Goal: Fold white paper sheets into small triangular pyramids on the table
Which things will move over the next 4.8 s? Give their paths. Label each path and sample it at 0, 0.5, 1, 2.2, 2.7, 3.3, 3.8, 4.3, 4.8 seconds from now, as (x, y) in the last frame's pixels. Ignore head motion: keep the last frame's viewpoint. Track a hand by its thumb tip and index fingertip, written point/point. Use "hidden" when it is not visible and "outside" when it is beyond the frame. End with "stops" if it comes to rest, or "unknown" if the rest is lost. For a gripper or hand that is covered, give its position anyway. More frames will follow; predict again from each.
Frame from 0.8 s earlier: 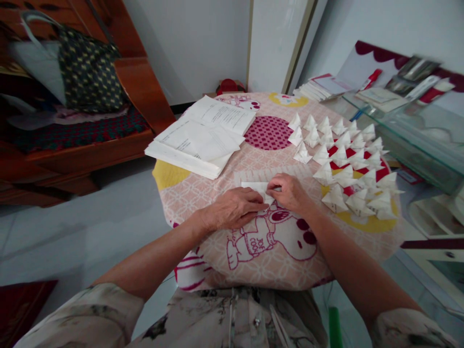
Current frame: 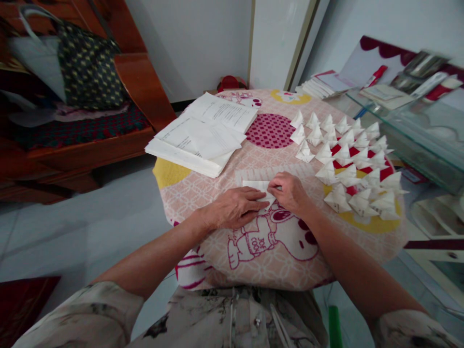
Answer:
small folded white paper: (260, 189) (260, 187) (261, 187) (266, 188) (266, 188) (270, 189) (268, 185) (263, 185) (259, 185)
right hand: (268, 188)/(270, 193) (268, 188)/(270, 194) (272, 185)/(271, 190) (273, 202)/(272, 199) (283, 193)/(283, 194) (288, 191)/(281, 185) (281, 190)/(272, 187) (271, 182)/(265, 179) (267, 182)/(260, 178)

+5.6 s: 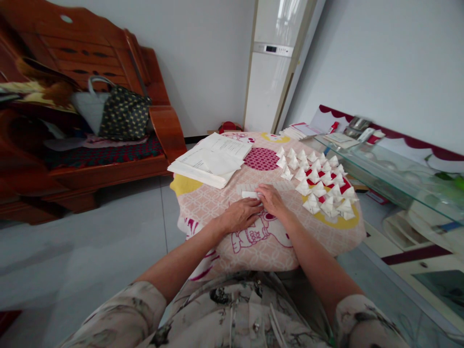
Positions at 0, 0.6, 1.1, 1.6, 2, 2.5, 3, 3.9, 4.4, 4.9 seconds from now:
right hand: (259, 195)/(253, 193) (263, 196)/(256, 192) (277, 189)/(271, 186) (279, 189)/(273, 185) (279, 192)/(272, 189) (279, 191)/(272, 188) (268, 195)/(263, 189) (262, 198)/(259, 202) (262, 203)/(259, 207) (265, 207)/(258, 210)

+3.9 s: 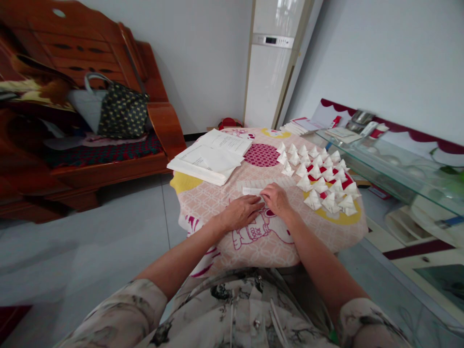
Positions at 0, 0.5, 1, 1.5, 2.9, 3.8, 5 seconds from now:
left hand: (260, 213)/(267, 208) (258, 213)/(260, 212) (259, 210)/(260, 204) (262, 211)/(266, 203) (263, 214)/(268, 205) (263, 214)/(268, 206) (256, 215)/(256, 216)
right hand: (263, 194)/(259, 198) (263, 200)/(260, 203) (265, 204)/(259, 206) (273, 201)/(266, 201) (264, 195)/(266, 194) (265, 193)/(264, 194) (244, 195)/(246, 196)

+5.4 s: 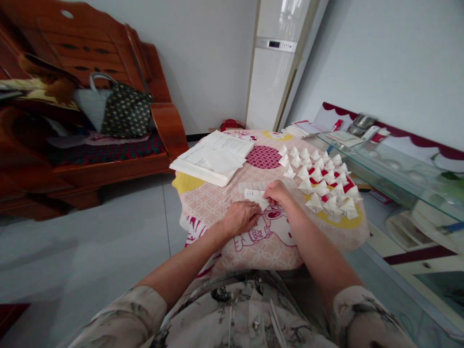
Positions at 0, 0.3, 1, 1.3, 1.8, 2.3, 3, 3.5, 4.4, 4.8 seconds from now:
left hand: (257, 217)/(260, 217) (257, 216)/(260, 216) (249, 189)/(248, 182) (251, 197)/(252, 194) (244, 199)/(250, 201) (249, 210)/(255, 212) (246, 200)/(245, 203) stops
right hand: (264, 197)/(265, 198) (275, 192)/(278, 197) (273, 195)/(276, 196) (271, 198)/(274, 201) (276, 202)/(271, 200) (272, 209)/(266, 214) (268, 202)/(271, 206) stops

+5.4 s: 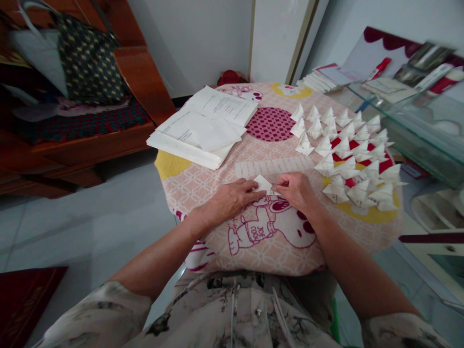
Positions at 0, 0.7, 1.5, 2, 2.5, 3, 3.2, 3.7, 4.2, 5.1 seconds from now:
small folded white paper: (262, 185) (262, 183) (263, 183) (255, 186) (245, 183) (256, 185) (260, 185) (261, 182) (264, 179) (272, 167)
left hand: (248, 199)/(265, 195) (250, 198)/(267, 194) (250, 197)/(266, 193) (238, 193)/(252, 192) (236, 191)/(249, 188) (236, 191)/(248, 188) (235, 190)/(246, 189) (235, 186)/(239, 175) (254, 170)/(250, 174) (262, 173)/(261, 166)
right hand: (273, 187)/(276, 192) (272, 191)/(268, 193) (274, 186)/(270, 186) (262, 191)/(260, 192) (246, 188)/(246, 187) (264, 191)/(265, 191) (281, 187)/(278, 185) (274, 190)/(278, 190) (266, 187)/(269, 190) (269, 173)/(277, 189)

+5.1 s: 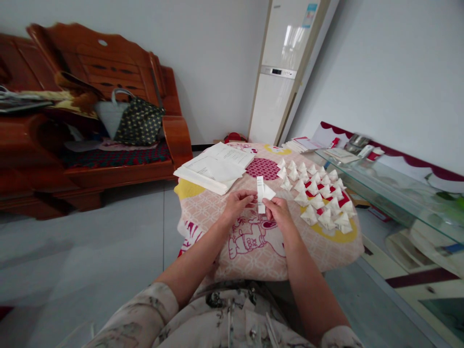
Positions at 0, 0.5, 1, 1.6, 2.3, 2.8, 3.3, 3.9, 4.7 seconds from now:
small folded white paper: (264, 194) (258, 196) (261, 203) (257, 211) (259, 207) (258, 206) stops
left hand: (257, 197)/(256, 194) (256, 195)/(252, 198) (259, 200)/(259, 202) (254, 206)/(256, 207) (259, 206)/(257, 202) (256, 202)/(254, 203) (256, 205)/(255, 206) (256, 198)/(258, 201) (259, 200)/(254, 203)
right hand: (262, 199)/(268, 212) (257, 204)/(263, 216) (269, 201)/(262, 193) (263, 212)/(261, 211) (264, 204)/(261, 206) (261, 202)/(263, 208) (261, 202)/(268, 209) (260, 204)/(264, 210) (258, 205)/(261, 211)

